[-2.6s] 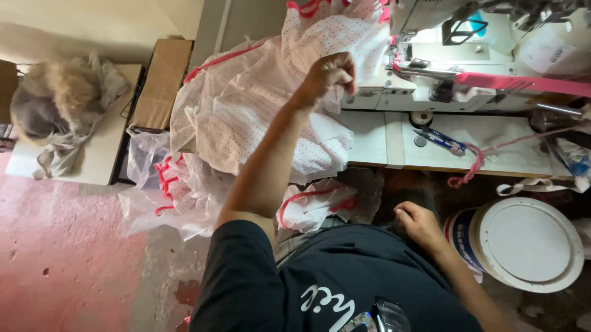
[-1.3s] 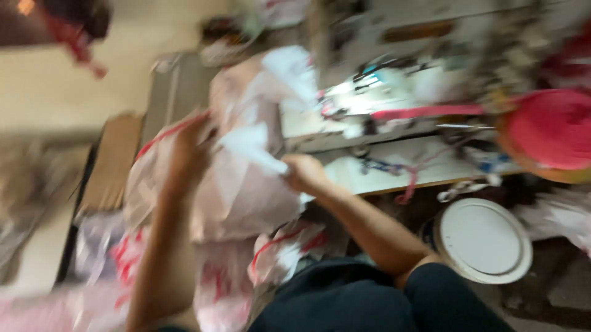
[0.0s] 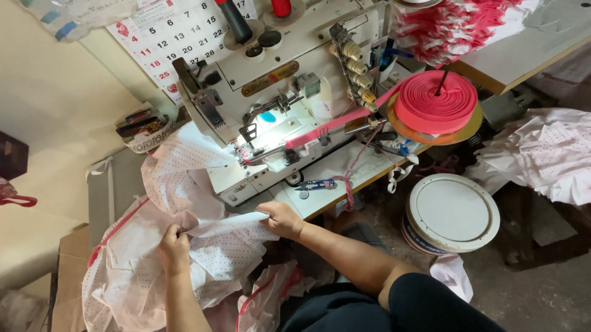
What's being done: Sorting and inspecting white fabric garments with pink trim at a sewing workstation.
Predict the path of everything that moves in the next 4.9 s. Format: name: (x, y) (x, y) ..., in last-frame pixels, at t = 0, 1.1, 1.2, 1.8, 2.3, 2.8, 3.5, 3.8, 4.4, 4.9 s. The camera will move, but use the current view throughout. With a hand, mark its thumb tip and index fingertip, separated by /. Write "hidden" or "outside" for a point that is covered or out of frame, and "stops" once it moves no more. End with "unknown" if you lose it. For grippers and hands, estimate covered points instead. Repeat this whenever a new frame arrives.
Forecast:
white dotted fabric piece: (217, 247) (220, 247) (221, 246) (221, 250) (220, 249) (222, 248) (213, 254) (239, 236) (249, 270) (237, 228)
left hand: (181, 235)/(189, 232) (181, 234)/(188, 232) (181, 236)/(189, 233) (184, 237)/(184, 232) (184, 237)/(184, 232) (184, 236)/(185, 234) (153, 288)/(134, 292) (176, 245)/(164, 243) (218, 228)/(230, 227) (215, 200)/(210, 190)
right hand: (259, 219)/(257, 218) (258, 217)/(258, 219) (257, 217)/(258, 220) (254, 215)/(258, 220) (254, 215)/(255, 218) (257, 213)/(256, 215) (319, 178)/(313, 164) (308, 138)/(307, 144) (263, 240)/(256, 226) (255, 176)/(259, 172)

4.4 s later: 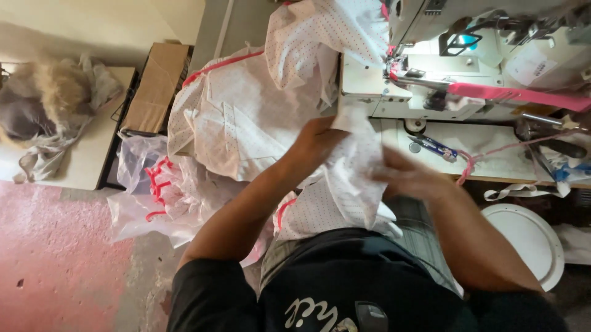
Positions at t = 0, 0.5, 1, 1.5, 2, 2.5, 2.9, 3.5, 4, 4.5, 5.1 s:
white dotted fabric piece: (346, 184) (341, 138) (317, 134) (319, 134) (341, 150) (353, 117) (352, 125) (344, 111) (344, 115) (342, 86) (337, 88)
left hand: (351, 129)/(358, 135) (340, 95)/(343, 82) (379, 103)/(385, 85) (386, 100)/(391, 80) (378, 104)/(387, 93) (352, 152)/(357, 141) (338, 97)/(341, 101) (379, 98)/(383, 79) (382, 80)/(376, 58) (382, 112)/(392, 95) (386, 107)/(389, 81)
right hand: (370, 167)/(364, 147) (388, 96)/(393, 93) (366, 133)/(366, 136) (375, 121)/(372, 126) (365, 140)/(363, 142) (381, 130)/(376, 128) (380, 132)/(386, 119) (383, 113)/(377, 116) (366, 132)/(360, 132) (381, 119)/(383, 114) (365, 132)/(365, 129)

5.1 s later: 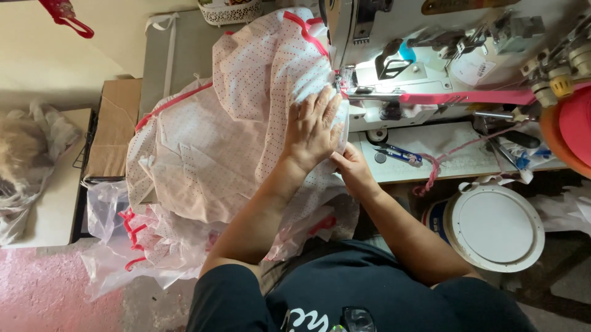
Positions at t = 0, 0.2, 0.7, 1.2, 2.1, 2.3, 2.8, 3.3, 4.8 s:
white dotted fabric piece: (288, 111) (294, 114) (299, 101) (317, 114) (300, 87) (296, 78) (293, 84) stops
white dotted fabric piece: (205, 166) (205, 166) (205, 166) (205, 166) (205, 166) (205, 166) (210, 167) (198, 177) (276, 245)
left hand: (340, 123)/(338, 97) (337, 123)/(338, 107) (325, 145)/(333, 138) (309, 150)/(321, 150) (335, 129)/(342, 112) (341, 126)/(346, 106) (294, 190)/(292, 181) (277, 182)/(275, 174) (227, 179)/(241, 179)
right hand: (325, 151)/(323, 148) (324, 154)/(321, 152) (335, 149)/(338, 156) (356, 133)/(351, 137) (347, 127)/(344, 131) (361, 140)/(358, 145) (378, 144)/(374, 144) (279, 167)/(274, 164) (372, 129)/(365, 136)

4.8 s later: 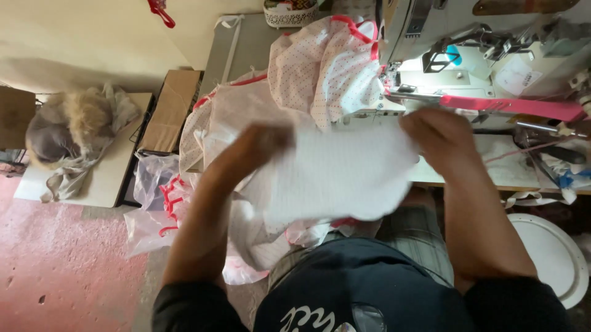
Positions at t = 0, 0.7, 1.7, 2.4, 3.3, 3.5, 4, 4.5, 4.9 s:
white dotted fabric piece: (328, 175) (332, 165) (342, 161) (358, 135) (345, 128) (344, 124) (357, 120) (340, 104) (342, 102)
left hand: (277, 145)/(287, 149) (380, 125)/(381, 103) (377, 117)/(386, 107) (339, 165)/(347, 161) (375, 105)/(376, 83) (373, 95)/(372, 73) (360, 79)/(369, 73) (380, 117)/(388, 101) (382, 114)/(390, 97)
right hand: (414, 118)/(406, 125) (366, 152)/(364, 150) (366, 147)/(360, 142) (389, 129)/(385, 130) (384, 120)/(376, 126) (374, 127)/(362, 136) (389, 120)/(388, 121) (363, 141)/(362, 135) (367, 143)/(366, 140)

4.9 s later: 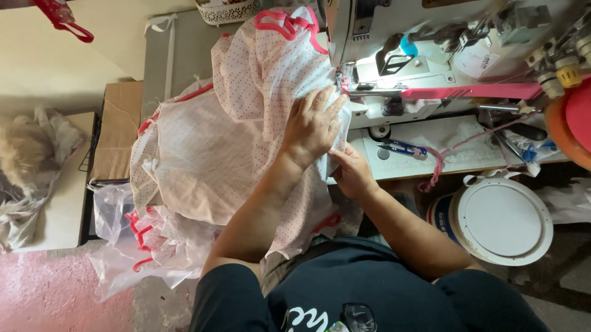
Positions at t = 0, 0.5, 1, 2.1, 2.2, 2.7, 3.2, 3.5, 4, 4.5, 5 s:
white dotted fabric piece: (295, 111) (307, 126) (321, 115) (299, 75) (297, 72) (288, 59) (274, 97) stops
white dotted fabric piece: (205, 161) (205, 161) (205, 161) (205, 161) (205, 161) (205, 161) (208, 166) (194, 170) (150, 300) outside (282, 200)
left hand: (340, 118)/(345, 98) (334, 120)/(346, 106) (301, 162)/(313, 157) (334, 111)/(331, 89) (334, 107)/(328, 84) (326, 72)/(311, 51) (273, 192)/(268, 187) (255, 189)/(259, 177) (175, 259)/(183, 250) (305, 159)/(290, 173) (221, 100)/(221, 99)
right hand: (330, 148)/(329, 144) (328, 152)/(322, 150) (346, 136)/(349, 141) (342, 123)/(340, 128) (344, 121)/(341, 127) (343, 134)/(340, 143) (332, 146)/(330, 151) (265, 180)/(251, 162) (364, 214)/(354, 200) (359, 182)/(366, 187) (354, 98)/(362, 100)

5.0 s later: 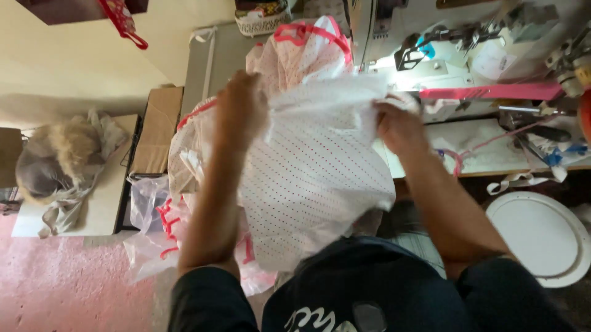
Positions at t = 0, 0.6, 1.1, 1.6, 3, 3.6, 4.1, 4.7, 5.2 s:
white dotted fabric piece: (314, 166) (320, 171) (318, 171) (331, 170) (325, 126) (329, 134) (329, 132) (317, 111) (326, 129)
left hand: (258, 97)/(258, 96) (357, 131)/(364, 110) (368, 119)/(367, 97) (369, 121)/(378, 109) (358, 121)/(363, 105) (348, 104)/(348, 87) (343, 79)/(338, 58) (361, 122)/(365, 104) (355, 115)/(365, 107)
right hand: (378, 100)/(387, 101) (358, 144)/(354, 139) (362, 141)/(363, 141) (364, 114)/(360, 120) (356, 122)/(353, 121) (358, 134)/(354, 139) (357, 129)/(348, 127) (348, 154)/(346, 149) (355, 155)/(353, 153)

